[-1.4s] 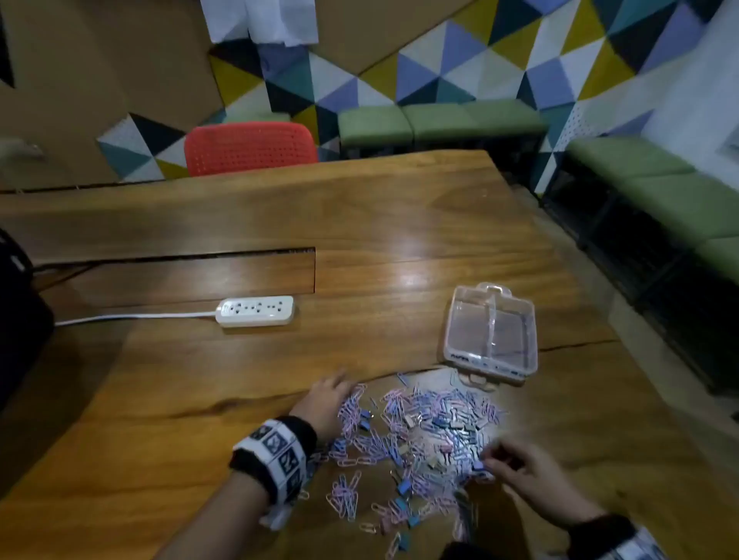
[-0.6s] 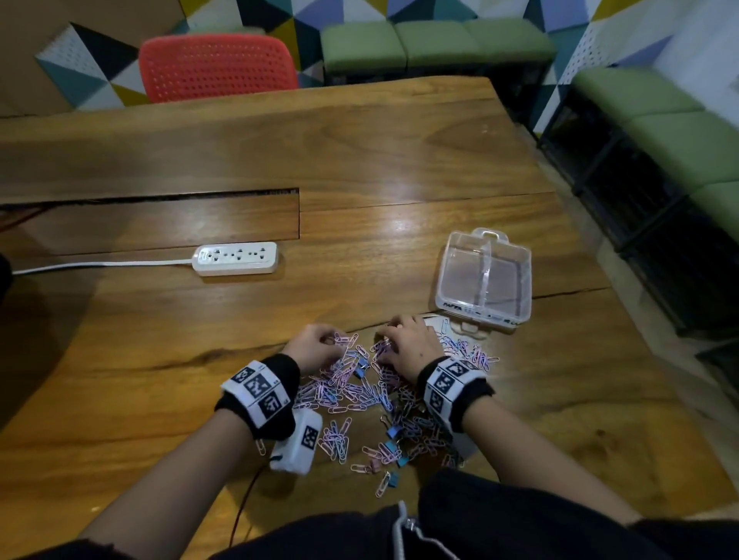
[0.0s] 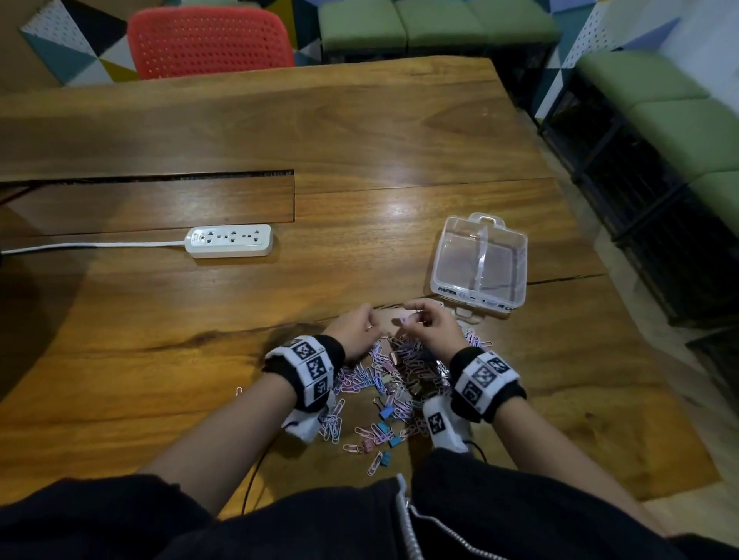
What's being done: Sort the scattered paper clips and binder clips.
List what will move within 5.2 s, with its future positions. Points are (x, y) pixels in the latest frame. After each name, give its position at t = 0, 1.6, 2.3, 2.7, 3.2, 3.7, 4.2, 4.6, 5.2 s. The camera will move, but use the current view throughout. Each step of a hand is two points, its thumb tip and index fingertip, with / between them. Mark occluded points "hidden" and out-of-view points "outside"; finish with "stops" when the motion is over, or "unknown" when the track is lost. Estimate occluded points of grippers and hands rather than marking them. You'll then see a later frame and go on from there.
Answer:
bunch of pastel paper clips: hidden (467, 350) hidden hidden (477, 359) (501, 366) hidden hidden hidden
left hand: (386, 327)/(378, 325) (423, 360)/(414, 328) (406, 327)/(404, 341) (388, 315)/(400, 326) (423, 299)/(392, 292) (421, 309)/(411, 302) (433, 338)/(415, 321) (427, 323)/(419, 335) (432, 340)/(419, 340)
right hand: (402, 321)/(401, 308) (473, 342)/(463, 335) (424, 336)/(433, 337) (449, 330)/(462, 337) (472, 346)/(461, 339) (502, 331)/(497, 349) (479, 362)/(483, 377) (462, 388)/(471, 384) (490, 368)/(497, 371)

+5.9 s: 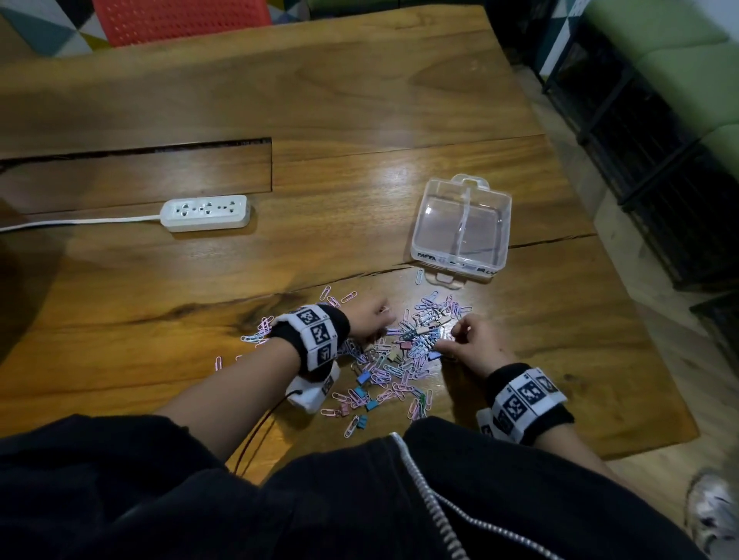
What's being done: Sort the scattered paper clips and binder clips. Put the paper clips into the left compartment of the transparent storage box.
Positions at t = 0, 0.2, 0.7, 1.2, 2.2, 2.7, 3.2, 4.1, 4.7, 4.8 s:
transparent storage box: (462, 227) (462, 227) (462, 227) (462, 227) (462, 227) (462, 227) (462, 227) (460, 221) (383, 216) (381, 218)
bunch of pastel paper clips: hidden hidden hidden hidden hidden hidden hidden (369, 272) (352, 223) (351, 234)
left hand: (396, 312)/(388, 317) (386, 302)/(389, 309) (396, 341)/(390, 319) (395, 328)/(386, 331) (390, 295)/(383, 313) (365, 290)/(368, 308) (387, 341)/(390, 324) (387, 260)/(382, 261) (356, 189)/(364, 204) (354, 179)/(354, 203)
right hand: (435, 341)/(451, 338) (433, 340)/(441, 337) (435, 332)/(444, 334) (429, 316)/(434, 312) (406, 312)/(410, 313) (384, 324)/(388, 316) (400, 306)/(392, 308) (438, 229)/(440, 228) (383, 246)/(370, 244) (400, 246)/(389, 247)

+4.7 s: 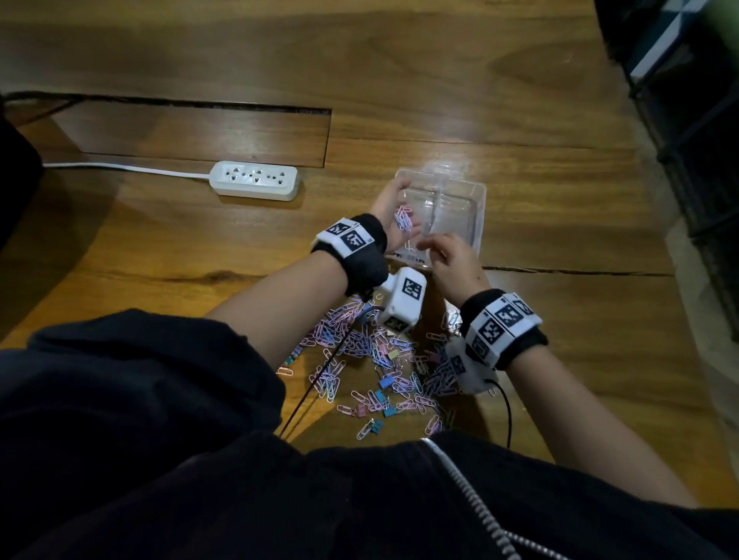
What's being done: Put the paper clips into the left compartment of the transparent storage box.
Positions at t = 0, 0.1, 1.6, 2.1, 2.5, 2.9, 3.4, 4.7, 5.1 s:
bunch of pastel paper clips: hidden hidden (436, 311) (453, 323) (449, 318) (445, 313) (440, 306) hidden (457, 306)
left hand: (416, 183)/(419, 200) (416, 172)/(409, 196) (365, 297)/(374, 294) (392, 275)/(394, 288) (402, 316)/(393, 307) (395, 306)/(387, 306) (377, 305)/(380, 303) (378, 319)/(361, 313) (385, 324)/(367, 329)
right hand: (433, 250)/(419, 244) (452, 253)/(439, 251) (434, 312)/(426, 306) (447, 299)/(438, 299) (418, 330)/(413, 301) (414, 322)/(419, 315) (437, 317)/(429, 302) (391, 341)/(399, 340) (449, 314)/(445, 301)

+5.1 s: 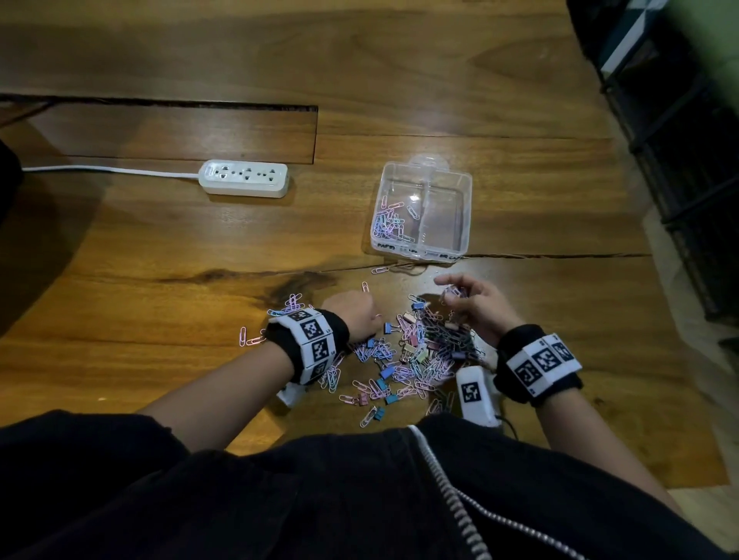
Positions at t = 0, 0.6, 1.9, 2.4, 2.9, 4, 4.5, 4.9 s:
bunch of pastel paper clips: (451, 292) (404, 222) hidden hidden hidden hidden hidden hidden
left hand: (382, 314)/(364, 320) (363, 274)/(361, 264) (414, 310)/(414, 299) (432, 326)/(437, 320) (436, 316)/(447, 318) (442, 327)/(437, 316) (465, 353)/(461, 318) (456, 326)/(440, 327)
right hand: (444, 300)/(440, 287) (403, 200)/(392, 205) (469, 318)/(472, 296) (464, 330)/(463, 318) (501, 322)/(498, 311) (493, 345)/(497, 340) (473, 369)/(496, 334) (489, 347)/(489, 344)

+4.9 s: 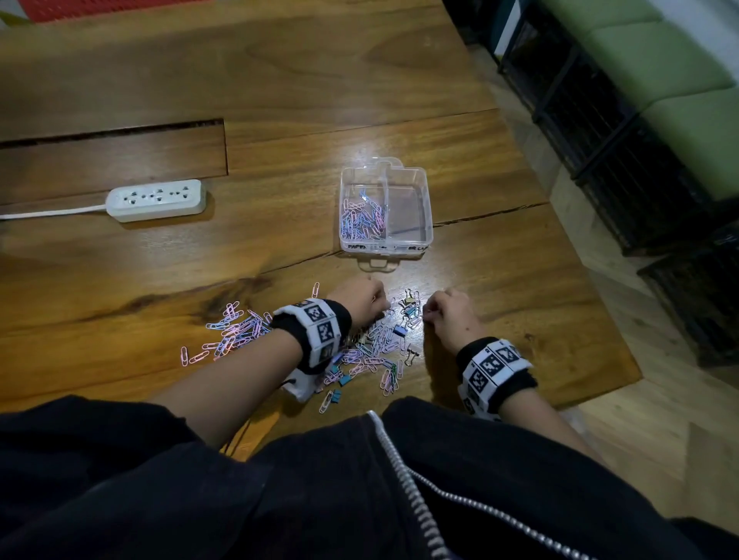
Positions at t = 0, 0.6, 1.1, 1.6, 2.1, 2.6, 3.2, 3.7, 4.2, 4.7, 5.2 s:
bunch of pastel paper clips: hidden (451, 306) hidden hidden hidden hidden (483, 330) (476, 317) (468, 304) (461, 292) hidden
left hand: (391, 298)/(378, 303) (398, 314)/(387, 290) (391, 284)/(387, 292) (401, 304)/(388, 295) (392, 280)/(397, 281) (419, 301)/(419, 295) (408, 293)/(391, 289) (402, 273)/(393, 279) (409, 290)/(398, 285) (391, 301)/(385, 304) (383, 289)/(384, 279)
right hand: (426, 311)/(427, 309) (454, 287)/(448, 287) (416, 302)/(421, 302) (450, 295)/(449, 286) (431, 309)/(443, 312) (438, 310)/(441, 314) (470, 307)/(471, 317) (462, 319)/(465, 336) (452, 328)/(453, 332) (455, 277)/(447, 274) (425, 293)/(429, 291)

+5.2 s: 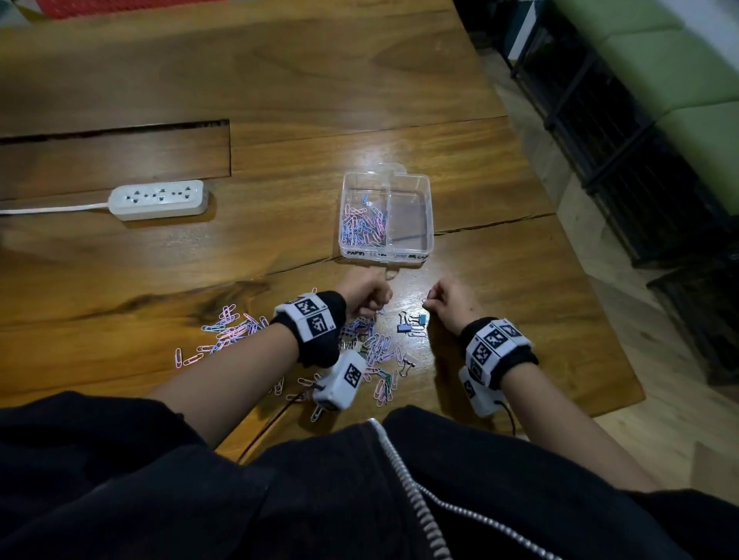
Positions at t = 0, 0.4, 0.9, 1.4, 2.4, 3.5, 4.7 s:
left hand: (380, 297)/(381, 288) (424, 332)/(417, 320) (420, 334)/(410, 328) (368, 273)/(362, 285) (354, 297)/(360, 283) (362, 287)/(356, 299) (340, 299)/(334, 310)
right hand: (424, 302)/(428, 301) (454, 309)/(450, 301) (442, 317)/(452, 341) (393, 324)/(414, 317) (374, 313)/(378, 310) (395, 295)/(386, 304) (388, 318)/(391, 324)

